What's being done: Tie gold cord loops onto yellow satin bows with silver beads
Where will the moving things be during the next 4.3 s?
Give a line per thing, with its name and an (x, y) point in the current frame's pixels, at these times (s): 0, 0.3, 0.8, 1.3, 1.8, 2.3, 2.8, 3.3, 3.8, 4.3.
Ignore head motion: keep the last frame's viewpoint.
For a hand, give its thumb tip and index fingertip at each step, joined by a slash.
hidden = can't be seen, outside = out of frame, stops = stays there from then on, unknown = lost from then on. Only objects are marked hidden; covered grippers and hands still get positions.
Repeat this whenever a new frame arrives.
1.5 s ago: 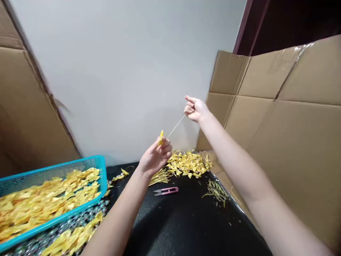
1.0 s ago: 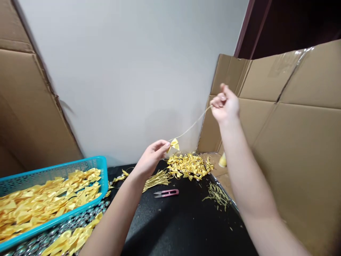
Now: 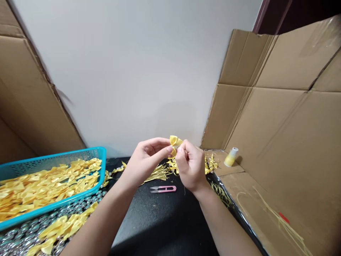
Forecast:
gold cord: (184, 186) (181, 189) (182, 192) (182, 184) (179, 188) (185, 189) (179, 184) (183, 186) (184, 202) (183, 201)
left hand: (176, 149)/(175, 148) (173, 147)/(173, 149) (174, 149)/(172, 142) (174, 152)/(172, 149) (174, 153)/(175, 154) (176, 148)/(174, 147) (174, 149)/(174, 146) (183, 156)/(181, 144) (179, 155)/(181, 141) (179, 155)/(182, 141)
right hand: (176, 150)/(183, 162) (179, 152)/(184, 164) (179, 151)/(186, 166) (192, 148)/(194, 165) (191, 149)/(192, 164) (187, 149)/(192, 165) (185, 154)/(187, 167) (199, 150)/(201, 167) (184, 159)/(192, 174) (183, 158)/(192, 174)

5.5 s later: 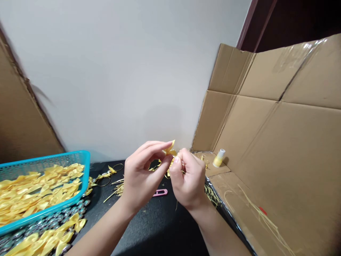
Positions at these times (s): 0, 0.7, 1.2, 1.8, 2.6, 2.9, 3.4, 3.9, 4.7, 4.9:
yellow satin bow: (170, 149) (170, 149) (170, 149) (170, 149) (170, 149) (170, 150) (168, 149) (166, 149) (161, 145) (159, 143)
gold cord: (177, 205) (176, 206) (177, 206) (177, 206) (176, 206) (177, 207) (176, 197) (176, 189) (168, 183) (169, 185)
left hand: (170, 157)/(176, 144) (170, 156)/(175, 145) (169, 157)/(175, 145) (169, 157)/(175, 145) (169, 156)/(175, 145) (169, 159)/(177, 147) (164, 161)/(163, 138) (164, 152)/(163, 144) (164, 153)/(162, 134) (166, 154)/(158, 135)
right hand: (176, 160)/(182, 176) (175, 160)/(182, 175) (176, 159)/(182, 174) (176, 159)/(182, 173) (176, 159)/(181, 174) (176, 159)/(180, 173) (175, 156)/(176, 167) (172, 153)/(166, 153) (170, 152)/(167, 152) (175, 149)/(172, 151)

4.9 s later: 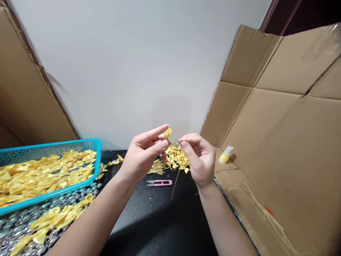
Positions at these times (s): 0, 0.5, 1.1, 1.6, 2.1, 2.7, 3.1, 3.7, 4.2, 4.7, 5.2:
yellow satin bow: (167, 134) (174, 140) (172, 140) (168, 139) (172, 142) (173, 145) (174, 147) (172, 149) (173, 150) (172, 147) (172, 147)
gold cord: (176, 178) (184, 179) (178, 182) (190, 198) (190, 196) (197, 198) (195, 197) (187, 187) (183, 187) (186, 185) (190, 192)
left hand: (174, 146)/(167, 126) (176, 148)/(177, 134) (171, 138)/(174, 131) (169, 140)/(173, 130) (172, 145)/(175, 133) (173, 146)/(175, 136) (175, 151)/(177, 139) (171, 149)/(178, 140) (172, 154)/(178, 141) (171, 151)/(175, 138) (171, 151)/(174, 138)
right hand: (183, 142)/(180, 144) (185, 143)/(186, 146) (176, 148)/(175, 153) (176, 150)/(174, 153) (181, 152)/(181, 158) (182, 151)/(181, 157) (181, 152)/(180, 159) (177, 152)/(178, 155) (176, 151)/(177, 157) (179, 149)/(179, 155) (179, 151)/(181, 156)

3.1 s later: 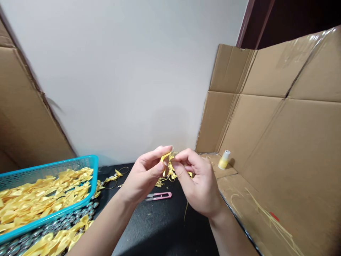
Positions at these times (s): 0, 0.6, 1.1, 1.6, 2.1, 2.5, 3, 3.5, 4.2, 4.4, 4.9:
yellow satin bow: (165, 159) (163, 162) (163, 162) (162, 160) (162, 159) (163, 160) (164, 159) (168, 151) (166, 151) (166, 150) (166, 155)
gold cord: (186, 208) (179, 198) (175, 198) (177, 196) (182, 203) (183, 205) (181, 204) (173, 194) (166, 186) (163, 186) (162, 193)
left hand: (166, 162)/(168, 151) (160, 161)/(168, 152) (161, 167)/(167, 153) (161, 163)/(165, 150) (161, 163)/(164, 150) (162, 164)/(165, 151) (163, 163)/(168, 151) (166, 157)/(174, 145) (167, 156)/(173, 146) (166, 155)/(172, 146) (170, 157)/(172, 153)
right hand: (172, 163)/(171, 170) (168, 163)/(169, 167) (167, 163)/(169, 169) (170, 161)/(170, 166) (170, 162)/(172, 167) (170, 163)/(172, 168) (169, 162)/(172, 166) (171, 155)/(170, 154) (169, 153)/(170, 148) (169, 154)/(169, 149) (168, 153)/(168, 156)

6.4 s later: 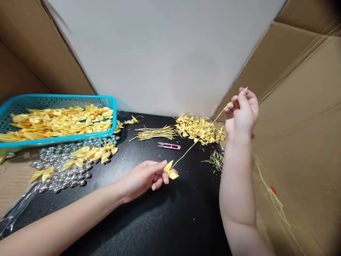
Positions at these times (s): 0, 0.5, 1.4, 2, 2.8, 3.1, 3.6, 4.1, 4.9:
yellow satin bow: (170, 171) (158, 173) (160, 171) (159, 171) (160, 171) (160, 171) (159, 171) (160, 174) (167, 105)
gold cord: (194, 144) (173, 166) (170, 163) (176, 150) (175, 150) (175, 151) (175, 151) (175, 156) (159, 136)
pink thread snips: (169, 146) (169, 146) (174, 158) (171, 165) (171, 166) (171, 166) (171, 167) (185, 147) (186, 147)
left hand: (171, 160)/(171, 180) (159, 165)/(153, 178) (160, 174)/(159, 167) (160, 174)/(160, 167) (160, 173)/(160, 165) (160, 175)/(160, 166) (160, 174)/(160, 166) (160, 174)/(161, 170) (173, 103)/(172, 101)
right hand: (243, 90)/(242, 91) (175, 161)/(173, 164) (173, 160)/(172, 156) (170, 169)/(171, 164) (170, 168)/(173, 165) (170, 169)/(173, 166) (170, 168)/(173, 167) (183, 148)/(185, 147) (173, 140)/(144, 161)

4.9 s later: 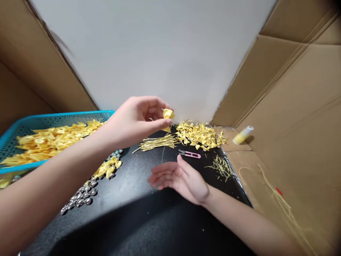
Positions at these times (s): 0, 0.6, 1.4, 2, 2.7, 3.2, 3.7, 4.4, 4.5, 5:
yellow satin bow: (168, 118) (156, 191) (159, 184) stops
gold cord: (164, 150) (183, 175) (167, 187) (164, 188) (179, 170) (180, 171) (184, 175) (182, 173) (182, 173) (177, 177)
silver bead: hidden hidden (88, 203) (126, 181) (168, 134) (169, 136) (172, 142) stops
left hand: (175, 118)/(174, 115) (153, 194)/(158, 197) (92, 206)/(88, 202) (128, 183)/(128, 184) (171, 137)/(170, 131) (174, 141)/(171, 135) (178, 148)/(175, 140) (175, 150)/(175, 139) (173, 148)/(176, 137) (173, 148)/(170, 144)
right hand: (176, 151)/(150, 175) (216, 136)/(212, 149) (182, 191)/(171, 193) (164, 177)/(156, 173) (184, 136)/(182, 141) (183, 140)/(181, 146) (187, 145)/(186, 153) (174, 141)/(175, 148) (177, 139)/(177, 146) (172, 140)/(176, 151)

